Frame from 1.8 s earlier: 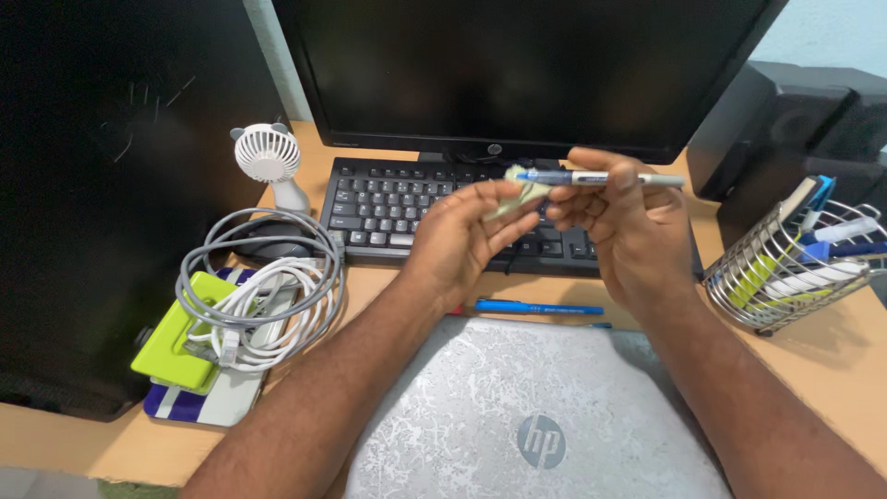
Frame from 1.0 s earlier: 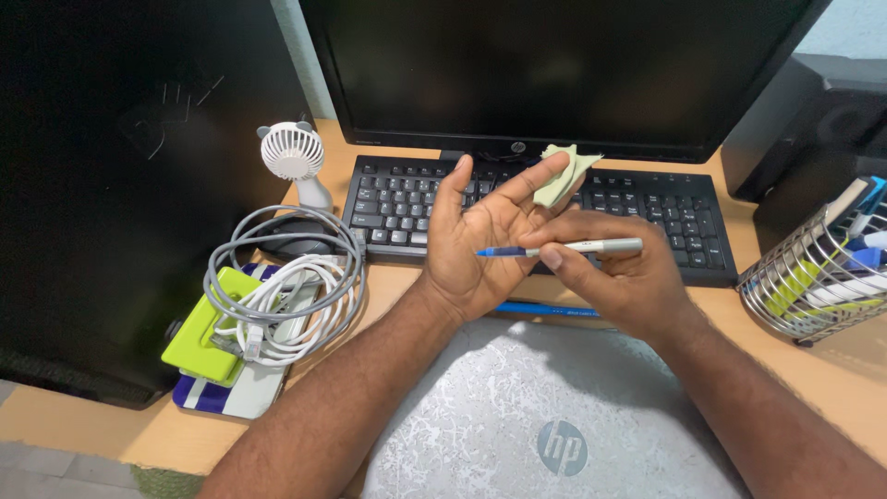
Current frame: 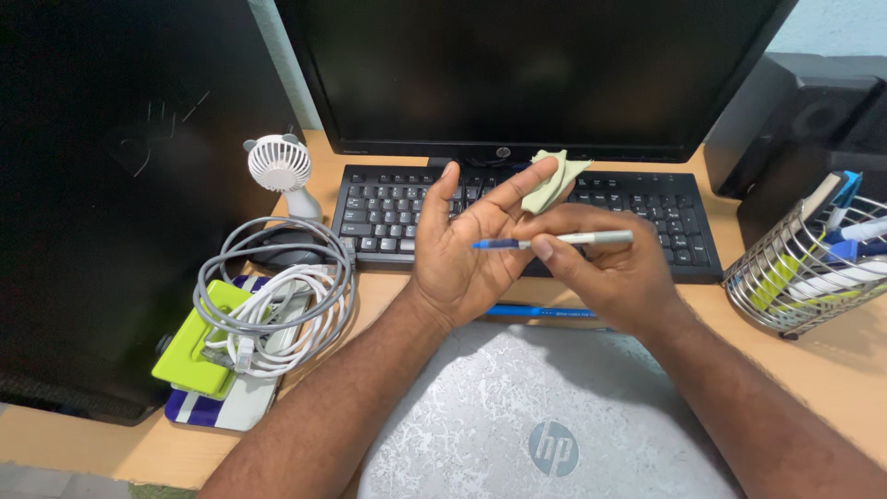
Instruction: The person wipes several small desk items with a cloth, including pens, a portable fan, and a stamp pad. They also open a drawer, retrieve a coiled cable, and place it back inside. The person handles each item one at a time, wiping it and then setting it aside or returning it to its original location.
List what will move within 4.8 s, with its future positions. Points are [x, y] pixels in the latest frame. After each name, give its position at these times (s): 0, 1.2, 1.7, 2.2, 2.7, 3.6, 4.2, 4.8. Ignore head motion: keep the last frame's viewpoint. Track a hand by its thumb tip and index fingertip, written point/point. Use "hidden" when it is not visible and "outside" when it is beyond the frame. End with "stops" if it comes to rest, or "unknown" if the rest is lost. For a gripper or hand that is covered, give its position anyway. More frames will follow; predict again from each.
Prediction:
white pen with blue grip: [554, 240] [521, 214] [529, 225] outside [847, 206] hidden hidden hidden
pale green cloth: [553, 180] [533, 186] [536, 185] [547, 209] [539, 210] [488, 176] [449, 162] [490, 190]
red-capped glue stick: [453, 314] [453, 314] [453, 314] [453, 314] [453, 314] [453, 314] [428, 319] [521, 232]
left hand: [446, 167]/[551, 164] [503, 180]/[526, 169] [499, 174]/[517, 168] [524, 182]/[543, 185] [515, 182]/[532, 188] [445, 144]/[490, 156] [406, 136]/[445, 144] [460, 165]/[493, 179]
right hand: [542, 249]/[525, 237] [528, 238]/[516, 227] [527, 246]/[520, 238] outside [876, 186]/[873, 180] [578, 306]/[577, 286] [433, 327]/[447, 310] [518, 239]/[524, 219]

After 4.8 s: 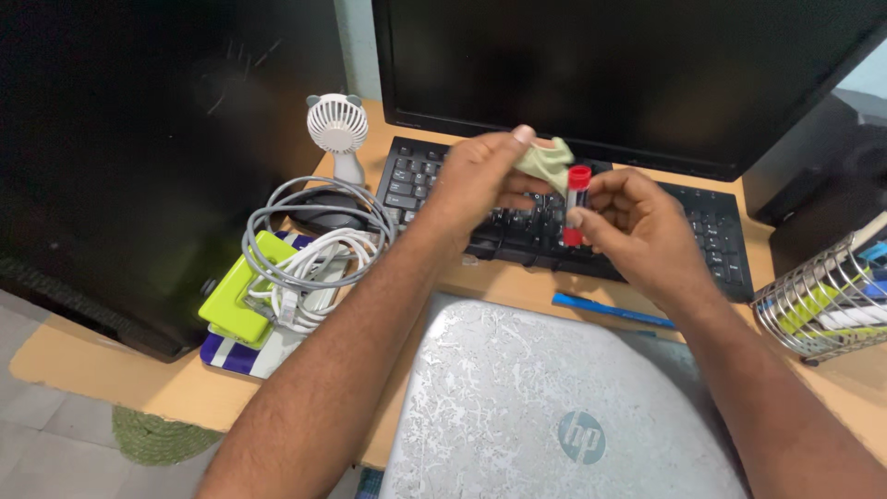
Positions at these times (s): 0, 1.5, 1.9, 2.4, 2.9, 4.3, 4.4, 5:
pale green cloth: [546, 162] [555, 144] [584, 161] [575, 165] [575, 165] [584, 184] [576, 180] [568, 181]
red-capped glue stick: [575, 207] [575, 183] [611, 192] [619, 193] [613, 186] [602, 174] [593, 175] [583, 170]
left hand: [522, 132]/[550, 152] [560, 155]/[558, 155] [592, 196]/[594, 172] [584, 186]/[583, 182] [585, 187]/[583, 181] [589, 209]/[593, 179] [591, 200]/[581, 193] [592, 197]/[594, 146]
right hand: [570, 214]/[578, 195] [589, 198]/[589, 182] [651, 164]/[610, 186] [628, 178]/[603, 184] [648, 170]/[618, 196] [612, 187]/[608, 159] [612, 186]/[593, 171] [620, 182]/[601, 160]

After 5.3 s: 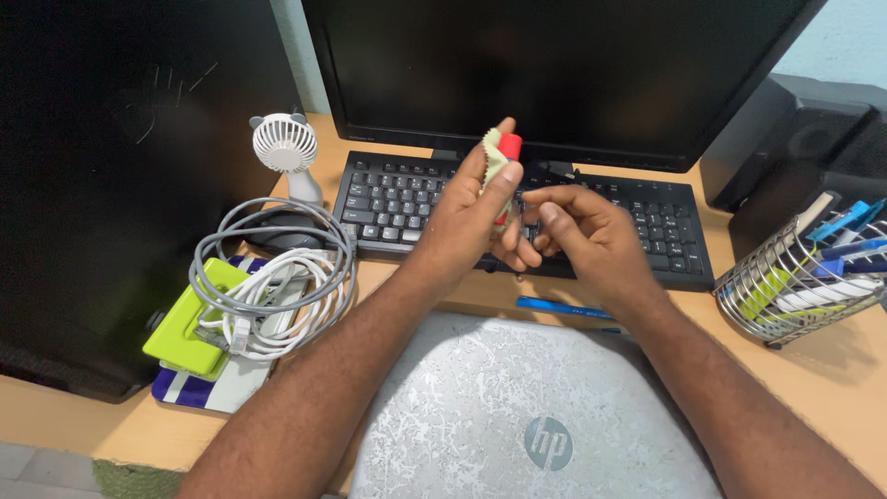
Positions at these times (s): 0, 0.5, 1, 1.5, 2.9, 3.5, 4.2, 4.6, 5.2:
pale green cloth: [493, 164] [479, 182] [489, 182] [512, 194] [528, 188] [521, 191] [509, 181] [513, 188] [420, 125]
red-capped glue stick: [506, 173] [473, 232] [514, 221] [533, 224] [681, 125] outside [838, 278] [818, 303] [818, 303]
left hand: [512, 167]/[511, 129] [466, 141]/[491, 186] [516, 170]/[523, 187] [519, 163]/[553, 139] [528, 173]/[549, 202] [527, 171]/[546, 201] [515, 162]/[535, 192] [517, 159]/[542, 195] [401, 94]/[448, 113]
right hand: [545, 211]/[525, 199] [524, 228]/[517, 241] [506, 244]/[510, 190] [543, 209]/[510, 247] [637, 142]/[722, 58] outside [842, 280]/[874, 279] [750, 285]/[768, 258] [453, 291]/[434, 277]

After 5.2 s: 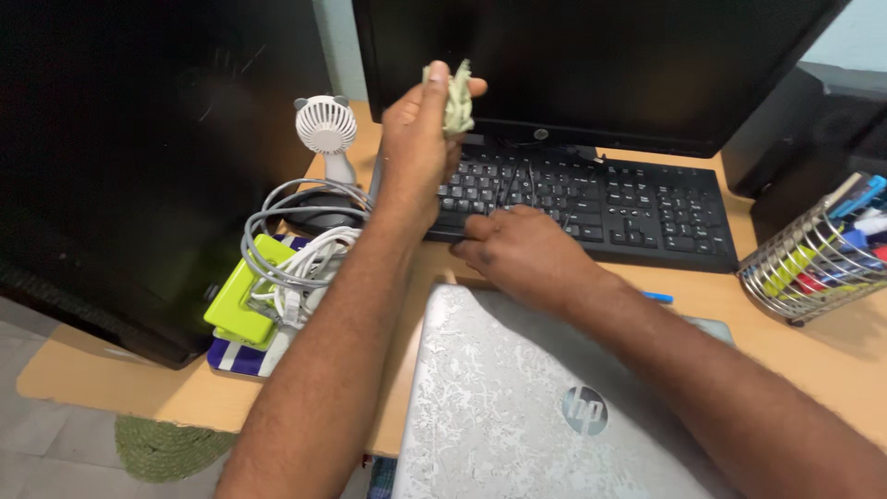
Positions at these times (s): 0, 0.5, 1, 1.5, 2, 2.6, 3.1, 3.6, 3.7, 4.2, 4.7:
pale green cloth: [455, 100] [498, 129] [522, 157] [540, 176] [567, 210] [554, 189] [559, 205] [570, 205] [570, 205] [564, 195] [571, 203]
small clear pen cap: hidden hidden hidden [575, 200] [594, 194] [588, 201] [594, 195] [596, 190] [596, 189] [593, 187] hidden
left hand: [437, 68]/[482, 88] [487, 96]/[521, 126] [523, 128]/[542, 159] [545, 145]/[553, 180] [582, 196]/[586, 196] [543, 150]/[564, 172] [577, 177]/[576, 183] [590, 199]/[586, 179] [594, 208]/[590, 179] [582, 182]/[584, 160] [587, 194]/[586, 188]
right hand: [481, 265]/[462, 252] [490, 281]/[497, 275] [503, 291]/[499, 272] [583, 210]/[583, 200] [603, 191]/[596, 193] [603, 194]/[592, 180] [612, 188]/[601, 183] [606, 189]/[599, 187] [608, 186]/[602, 186] [598, 194]/[597, 189] [602, 187]/[589, 191]

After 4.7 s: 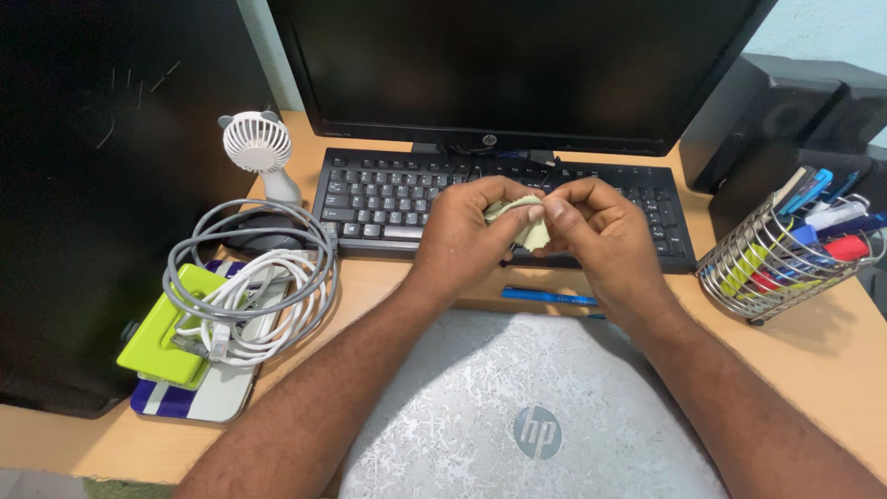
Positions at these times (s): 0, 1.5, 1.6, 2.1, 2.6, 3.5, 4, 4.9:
pale green cloth: [523, 220] [536, 223] [534, 219] [528, 218] [473, 171] [501, 189] [534, 223] [537, 262]
small clear pen cap: hidden [792, 189] [813, 205] hidden hidden hidden hidden hidden
bright blue pen: [557, 298] [557, 298] [557, 298] [556, 300] [556, 195] [493, 221] [534, 209] [544, 231]
left hand: [537, 211]/[537, 204] [542, 203]/[541, 214] [539, 200]/[537, 214] [519, 188]/[529, 215] [449, 149]/[482, 160] [482, 167]/[508, 175] [543, 202]/[558, 209] [549, 238]/[566, 241]
right hand: [551, 203]/[540, 208] [817, 185]/[829, 178] [828, 176]/[840, 171] [571, 306]/[567, 281] [561, 189]/[553, 195] [517, 228]/[492, 261] [550, 203]/[545, 187] [601, 182]/[574, 186]

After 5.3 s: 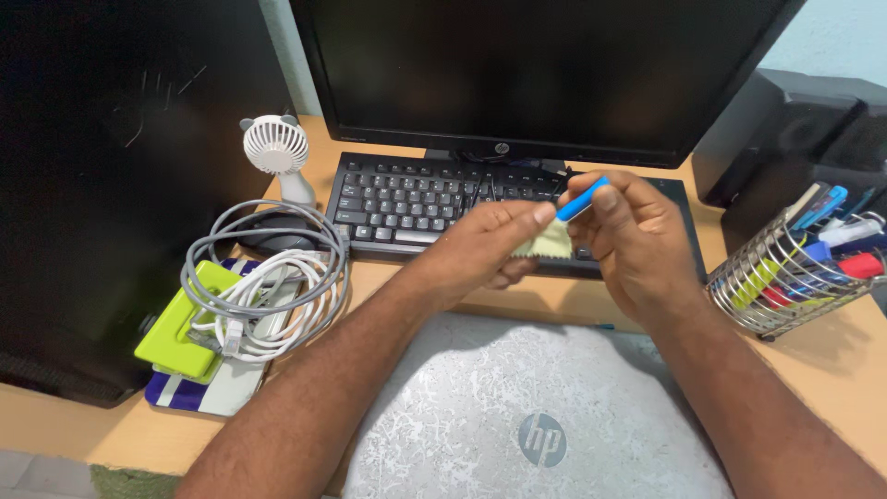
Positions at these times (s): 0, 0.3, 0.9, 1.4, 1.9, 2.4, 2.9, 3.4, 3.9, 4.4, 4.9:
pale green cloth: [546, 240] [554, 275] [536, 238] [533, 232] [644, 286] hidden hidden hidden hidden hidden hidden
bright blue pen: [559, 216] [641, 178] outside outside hidden hidden hidden hidden hidden hidden hidden
wooden desk drawer: hidden hidden hidden hidden hidden [285, 416] [250, 460] outside outside outside outside
left hand: [550, 207]/[568, 236] [571, 250]/[590, 256] [552, 217]/[561, 238] [550, 213]/[556, 230] [666, 262]/[699, 270] [266, 479]/[261, 448] [252, 496]/[252, 466] outside outside outside outside
right hand: [609, 192]/[578, 189] [726, 121]/[683, 115] outside outside [819, 424]/[868, 350] outside outside outside outside outside outside

